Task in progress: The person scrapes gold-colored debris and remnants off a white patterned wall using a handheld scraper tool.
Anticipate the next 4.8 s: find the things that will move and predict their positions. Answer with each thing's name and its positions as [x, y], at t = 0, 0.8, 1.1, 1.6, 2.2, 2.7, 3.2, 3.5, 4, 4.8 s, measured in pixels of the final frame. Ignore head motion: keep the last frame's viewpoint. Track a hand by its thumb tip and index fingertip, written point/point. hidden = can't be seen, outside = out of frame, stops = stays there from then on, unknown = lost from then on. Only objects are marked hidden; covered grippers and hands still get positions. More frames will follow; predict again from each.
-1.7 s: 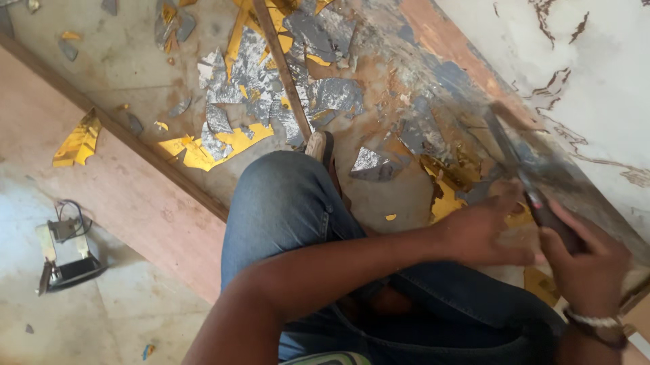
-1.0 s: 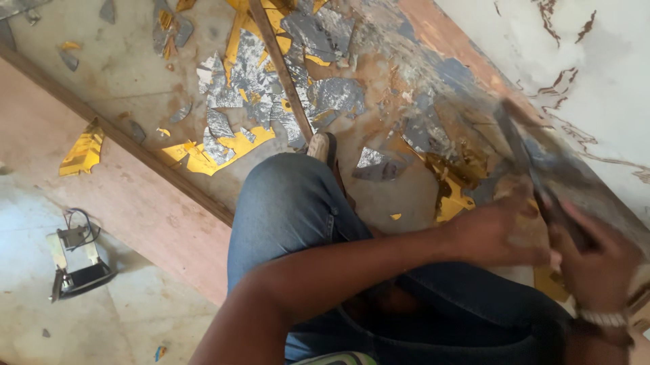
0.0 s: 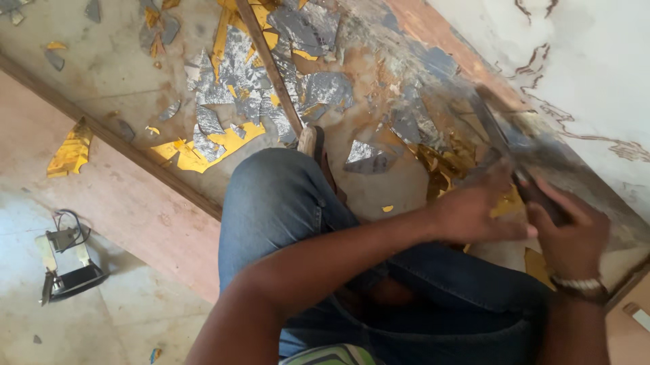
metal chisel scraper with dark handle: [516, 167] [522, 171] [505, 162] [506, 150] [509, 158] [433, 129] [501, 128] [504, 149] [523, 205] [501, 139]
left hand: [530, 236]/[510, 160] [547, 261]/[534, 180] [525, 221]/[508, 181] [517, 169]/[499, 145] [496, 158]/[486, 152] [483, 160]/[473, 168] [505, 116]/[488, 116] [526, 166]/[506, 176] [555, 229]/[526, 225] [509, 135]/[510, 149]
right hand: [532, 206]/[541, 185] [533, 206]/[545, 184] [523, 200]/[533, 175] [523, 187]/[533, 168] [530, 195]/[541, 174] [465, 161]/[462, 138] [520, 175]/[533, 156] [516, 186]/[528, 166] [539, 237]/[553, 223] [522, 181]/[534, 156]

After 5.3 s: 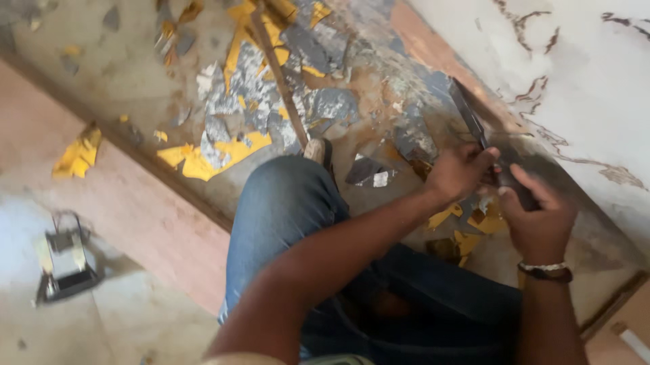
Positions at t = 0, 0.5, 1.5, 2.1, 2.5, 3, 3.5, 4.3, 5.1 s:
metal chisel scraper with dark handle: [487, 148] [490, 143] [493, 160] [488, 177] [482, 191] [480, 173] [476, 161] [483, 156] [470, 143]
left hand: [495, 146]/[493, 162] [491, 150]/[489, 159] [494, 175]/[487, 177] [487, 177]/[484, 184] [487, 187]/[483, 196] [486, 175]/[480, 184] [482, 161]/[478, 177] [485, 156]/[482, 166] [482, 144]/[480, 160]
right hand: [505, 187]/[515, 170] [511, 183]/[519, 164] [508, 201]/[519, 181] [497, 214]/[510, 193] [497, 224]/[511, 205] [497, 218]/[510, 197] [494, 202]/[506, 181] [502, 196]/[511, 181] [490, 188]/[503, 168]

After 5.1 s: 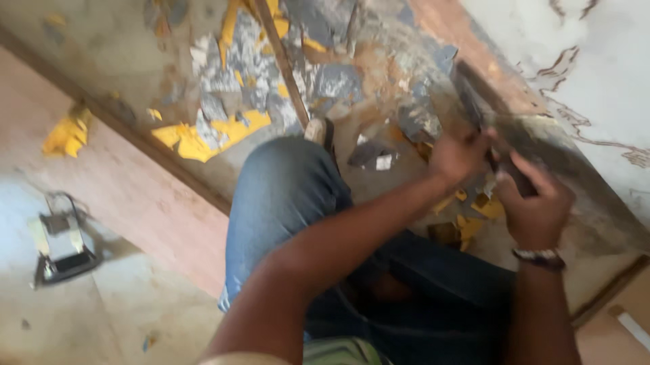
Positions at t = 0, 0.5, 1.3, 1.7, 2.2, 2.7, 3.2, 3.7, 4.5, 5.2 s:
metal chisel scraper with dark handle: [487, 134] [494, 130] [507, 176] [485, 141] [485, 136] [495, 121] [476, 111] [505, 163] [483, 140] [505, 177]
left hand: [500, 135]/[496, 152] [501, 130]/[492, 148] [514, 173]/[505, 186] [502, 137]/[493, 153] [494, 130]/[481, 142] [506, 121]/[494, 134] [481, 114]/[480, 125] [517, 167]/[508, 175] [495, 140]/[485, 154] [513, 172]/[503, 186]
right hand: [506, 182]/[521, 161] [507, 172]/[520, 153] [519, 214]/[535, 199] [502, 183]/[519, 165] [500, 175]/[516, 159] [511, 162]/[527, 146] [494, 150]/[505, 139] [514, 201]/[528, 188] [501, 178]/[517, 167] [519, 213]/[532, 202]

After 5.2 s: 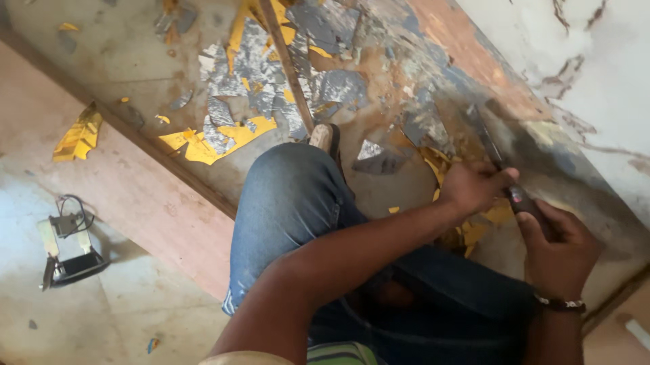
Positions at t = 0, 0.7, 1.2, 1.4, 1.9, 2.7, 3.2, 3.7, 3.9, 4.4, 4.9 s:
metal chisel scraper with dark handle: [506, 177] [496, 151] [498, 165] [469, 105] [465, 100] [476, 143] [474, 125] [465, 123] [484, 146] [486, 140] [486, 139]
left hand: [513, 173]/[504, 186] [505, 152]/[493, 165] [503, 159]/[494, 171] [475, 102]/[471, 118] [468, 101]/[466, 118] [479, 143]/[471, 155] [480, 117]/[469, 130] [470, 114]/[464, 127] [487, 135]/[477, 148] [490, 132]/[480, 147] [491, 129]/[479, 144]
right hand: [519, 214]/[532, 204] [505, 190]/[517, 181] [508, 195]/[523, 187] [488, 142]/[498, 134] [478, 143]/[489, 133] [493, 176]/[504, 164] [493, 163]/[506, 154] [483, 155]/[496, 143] [499, 178]/[507, 169] [502, 177]/[509, 167] [499, 171]/[511, 162]

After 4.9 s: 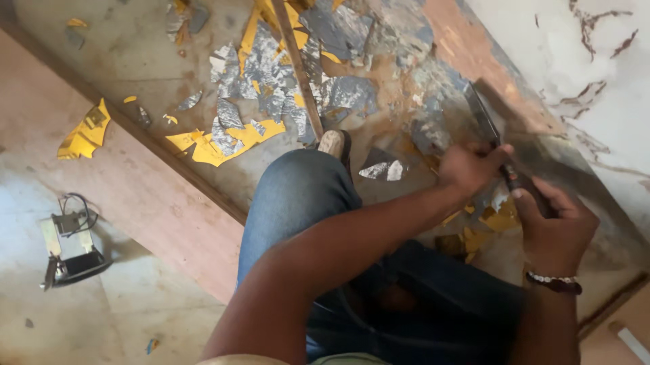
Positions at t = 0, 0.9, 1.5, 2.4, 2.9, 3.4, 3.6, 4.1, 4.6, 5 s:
metal chisel scraper with dark handle: [504, 157] [475, 109] [478, 115] [487, 117] [491, 118] [516, 155] [489, 120] [489, 110] [476, 99] [497, 137]
left hand: [508, 148]/[495, 161] [481, 97]/[479, 116] [486, 111]/[479, 123] [499, 107]/[495, 127] [488, 109]/[479, 122] [517, 141]/[508, 156] [496, 102]/[491, 119] [496, 99]/[488, 117] [477, 96]/[473, 112] [497, 134]/[488, 142]
right hand: [516, 192]/[529, 183] [493, 147]/[508, 134] [500, 156]/[513, 143] [509, 151]/[521, 143] [508, 153]/[518, 144] [531, 192]/[544, 185] [512, 149]/[526, 139] [512, 141]/[527, 129] [493, 139]/[507, 129] [511, 174]/[522, 163]

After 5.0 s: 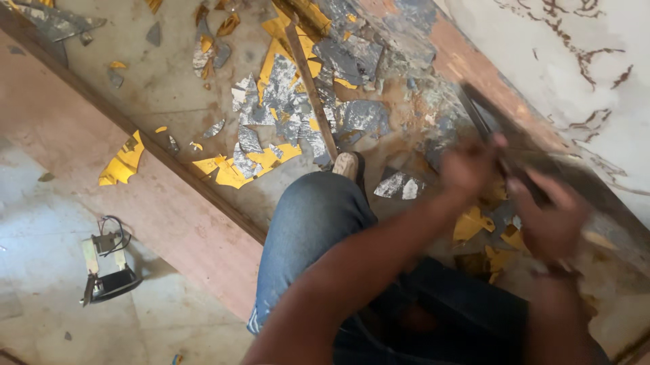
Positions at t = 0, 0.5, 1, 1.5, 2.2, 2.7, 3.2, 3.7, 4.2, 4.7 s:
metal chisel scraper with dark handle: [498, 149] [517, 172] [515, 169] [491, 134] [500, 144] [505, 159] [502, 154] [496, 139] [475, 114] [433, 82]
left hand: [498, 146]/[491, 154] [522, 158]/[512, 176] [516, 159]/[510, 172] [493, 131]/[487, 142] [512, 153]/[496, 154] [503, 139]/[494, 151] [505, 135]/[500, 155] [494, 130]/[492, 142] [479, 107]/[469, 133] [433, 71]/[433, 95]
right hand: [513, 183]/[524, 172] [531, 205]/[543, 194] [527, 201]/[538, 187] [513, 170]/[522, 157] [515, 181]/[529, 168] [519, 189]/[530, 178] [518, 187]/[530, 173] [514, 178]/[524, 168] [493, 152]/[502, 139] [454, 120]/[469, 106]

